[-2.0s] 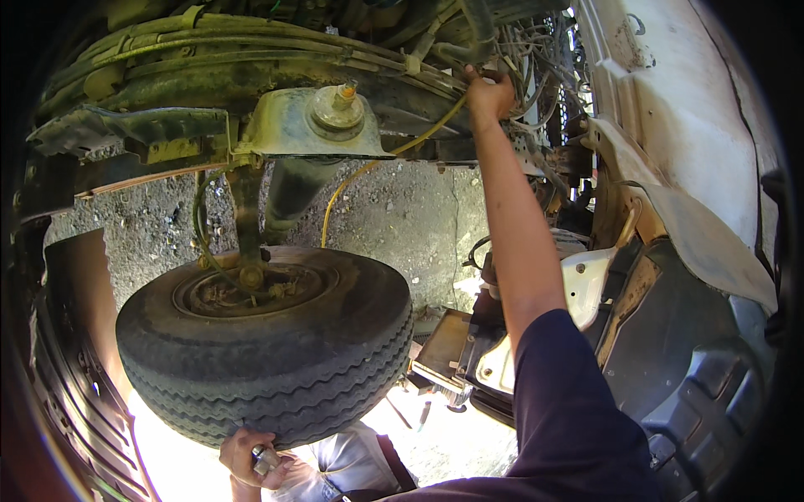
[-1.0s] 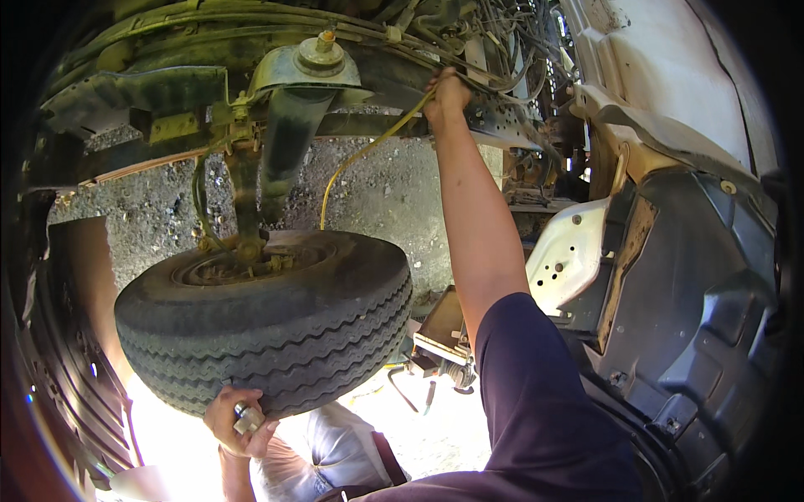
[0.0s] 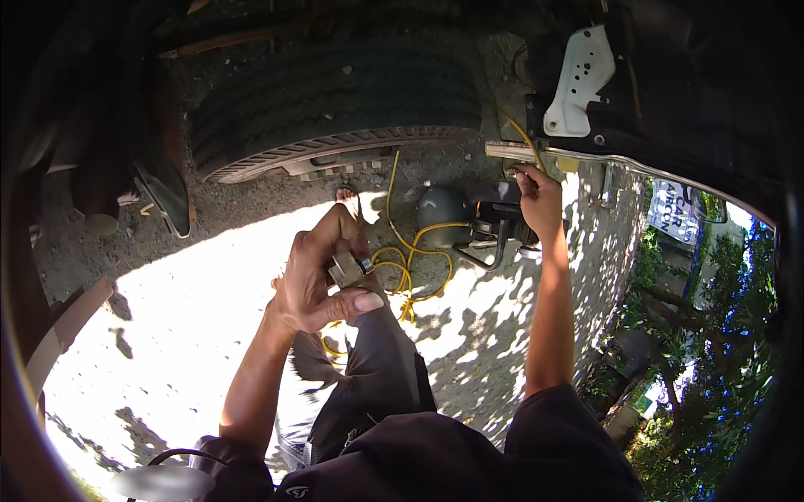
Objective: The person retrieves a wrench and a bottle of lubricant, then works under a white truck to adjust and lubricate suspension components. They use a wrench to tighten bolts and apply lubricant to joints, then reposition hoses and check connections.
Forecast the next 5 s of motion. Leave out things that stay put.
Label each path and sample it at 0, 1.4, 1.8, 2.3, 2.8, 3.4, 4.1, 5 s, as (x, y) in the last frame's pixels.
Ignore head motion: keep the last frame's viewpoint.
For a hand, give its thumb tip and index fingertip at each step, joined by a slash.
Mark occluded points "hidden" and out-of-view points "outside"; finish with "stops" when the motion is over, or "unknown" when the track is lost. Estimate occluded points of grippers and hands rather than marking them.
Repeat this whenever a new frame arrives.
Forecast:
grey rubber hose with metal end fittings: (348, 270) (435, 272) (438, 241) (438, 254) (451, 244) (447, 243) (428, 256) (423, 240)
long yellow air hose: (404, 266) (496, 310) (500, 310) (498, 293) (503, 292) (503, 295) (476, 298) (446, 292)
left hand: (380, 300)/(353, 251) (450, 257)/(431, 256) (442, 236)/(436, 241) (442, 216)/(438, 228) (457, 205)/(448, 223) (456, 204)/(444, 223) (426, 194)/(420, 216) (422, 200)/(409, 228)
right hand: (513, 176)/(506, 169) (457, 264)/(455, 253) (460, 259)/(458, 250) (469, 238)/(455, 234) (468, 229)/(464, 226) (476, 226)/(473, 225) (453, 218)/(452, 226) (409, 220)/(403, 232)

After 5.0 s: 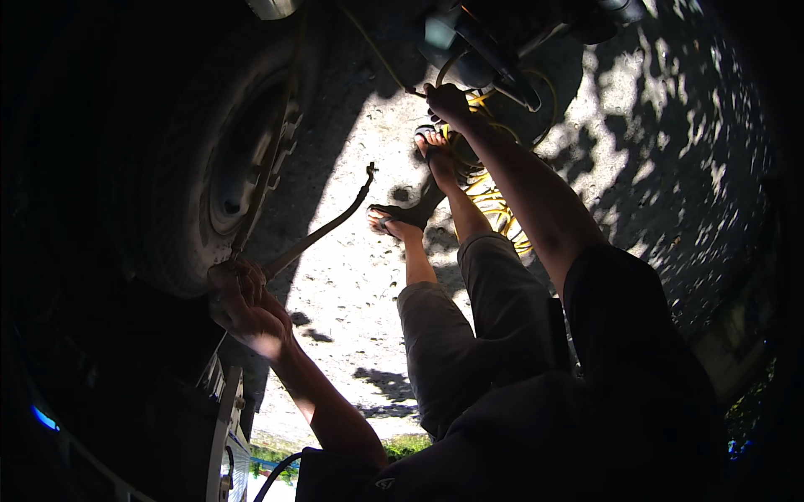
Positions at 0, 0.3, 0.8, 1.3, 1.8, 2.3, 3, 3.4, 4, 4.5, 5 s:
grey rubber hose with metal end fittings: (308, 242) (317, 244) (344, 239) (346, 240) (323, 245) (303, 277) (338, 352) (301, 401) (281, 430) (301, 422) (317, 380)
long yellow air hose: (492, 182) (506, 178) (510, 173) (524, 172) (498, 171) (489, 176) (527, 210) (545, 264) (566, 319) (522, 201) (516, 182)
left hand: (224, 268)/(243, 300) (200, 286)/(214, 271) (214, 293)/(211, 264) (215, 300)/(225, 265) (245, 273)/(256, 299) (269, 298)/(280, 295) (332, 357)/(328, 341) (303, 395)/(292, 383) (229, 426)/(236, 419) (257, 402)/(261, 400) (274, 378)/(272, 390)
right hand: (422, 89)/(430, 104) (400, 155)/(389, 162) (438, 140)/(434, 134) (436, 121)/(446, 124) (469, 63)/(474, 59) (471, 62)/(476, 52) (521, 277)/(513, 256) (690, 395)/(687, 377) unknown

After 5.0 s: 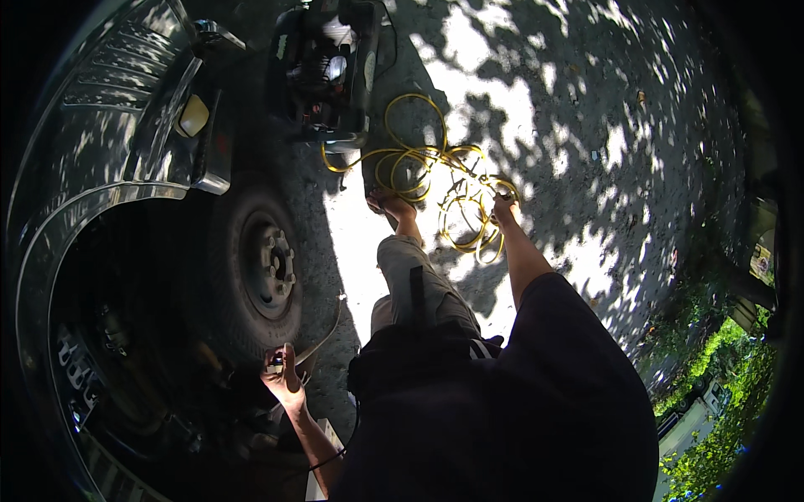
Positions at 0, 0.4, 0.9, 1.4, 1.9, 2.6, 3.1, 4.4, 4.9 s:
grey rubber hose with metal end fittings: (317, 346) (322, 347) (335, 351) (328, 348) (277, 399) (281, 427) (236, 404) (215, 431) (215, 427)
long yellow air hose: (446, 176) (439, 176) (443, 178) (441, 176) (335, 168) stops
left hand: (287, 347)/(290, 359) (295, 355)/(297, 369) (308, 364)/(311, 370) (301, 361)/(305, 373) (253, 413)/(258, 405) outside (234, 458)/(235, 455) (227, 447)/(231, 450) (233, 449)/(240, 453)
right hand: (495, 193)/(493, 200) (477, 188)/(478, 191) (488, 197)/(486, 200) (489, 205)/(487, 207) (377, 203)/(372, 193) (207, 306)/(215, 310) (186, 334)/(187, 333) (136, 332)/(141, 326) (118, 389)/(113, 381)

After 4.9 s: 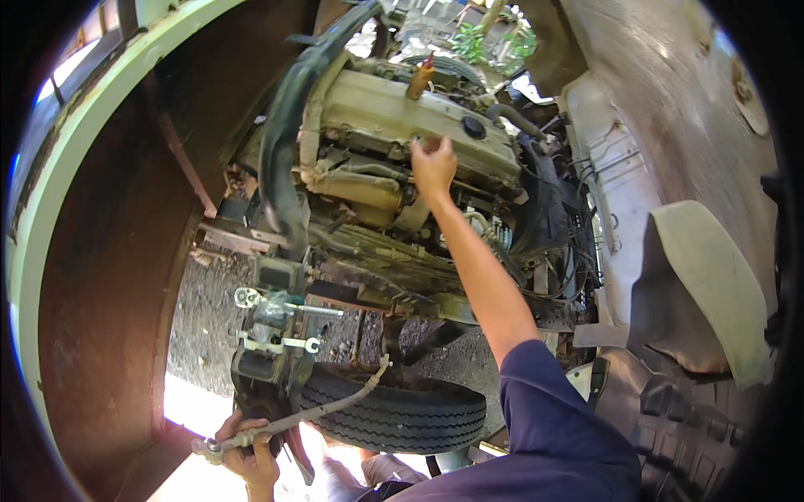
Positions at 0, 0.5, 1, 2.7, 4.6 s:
left hand: (260, 432)/(232, 412) (267, 433)/(239, 414) (277, 436)/(239, 420) unknown
right hand: (416, 143)/(430, 144) (369, 165)/(379, 157) (403, 73)/(446, 75) unknown

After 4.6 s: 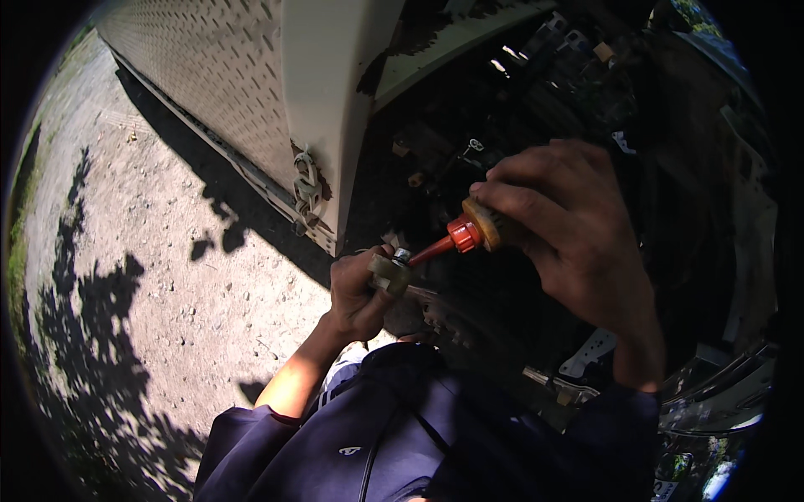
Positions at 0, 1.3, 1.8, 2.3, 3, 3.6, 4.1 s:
grey rubber hose with metal end fittings: (391, 276) (376, 303) (402, 256) (420, 276) (405, 292) (411, 302) (414, 304)
amber lubricant bottle with red nozzle: (494, 223) (471, 303) (405, 292) (420, 316) (545, 320) (551, 307) (553, 305)
left hand: (404, 277)/(396, 278) (234, 246)/(256, 257) (367, 287)/(370, 261) (417, 285)/(427, 273) (413, 303)/(416, 279) (417, 311)/(421, 286) (420, 314)/(425, 286)
right hand: (506, 229)/(492, 193) (480, 326)/(469, 267) (404, 323)/(398, 272) (413, 345)/(414, 292) (520, 341)/(545, 298) (556, 321)/(555, 285) (562, 321)/(555, 287)

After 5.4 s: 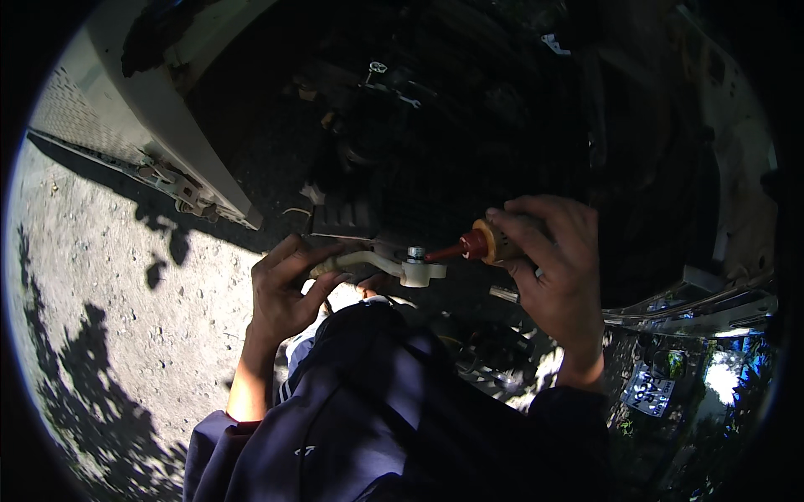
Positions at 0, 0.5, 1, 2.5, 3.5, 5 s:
grey rubber hose with metal end fittings: (329, 266) (336, 261) (326, 158) (314, 131) (366, 130) (353, 135)
amber lubricant bottle with red nozzle: (495, 241) (494, 230) (508, 182) (498, 23) stops
left hand: (343, 274)/(339, 243) (352, 268)/(347, 237) (327, 165)/(316, 166) (319, 120)/(308, 130) (393, 127)/(386, 111) (339, 111)/(327, 121)
right hand: (507, 254)/(495, 216) (501, 250)/(494, 208) (504, 203)/(517, 177) (493, 21)/(507, 24) (416, 112)/(404, 117) (422, 169)/(398, 177)

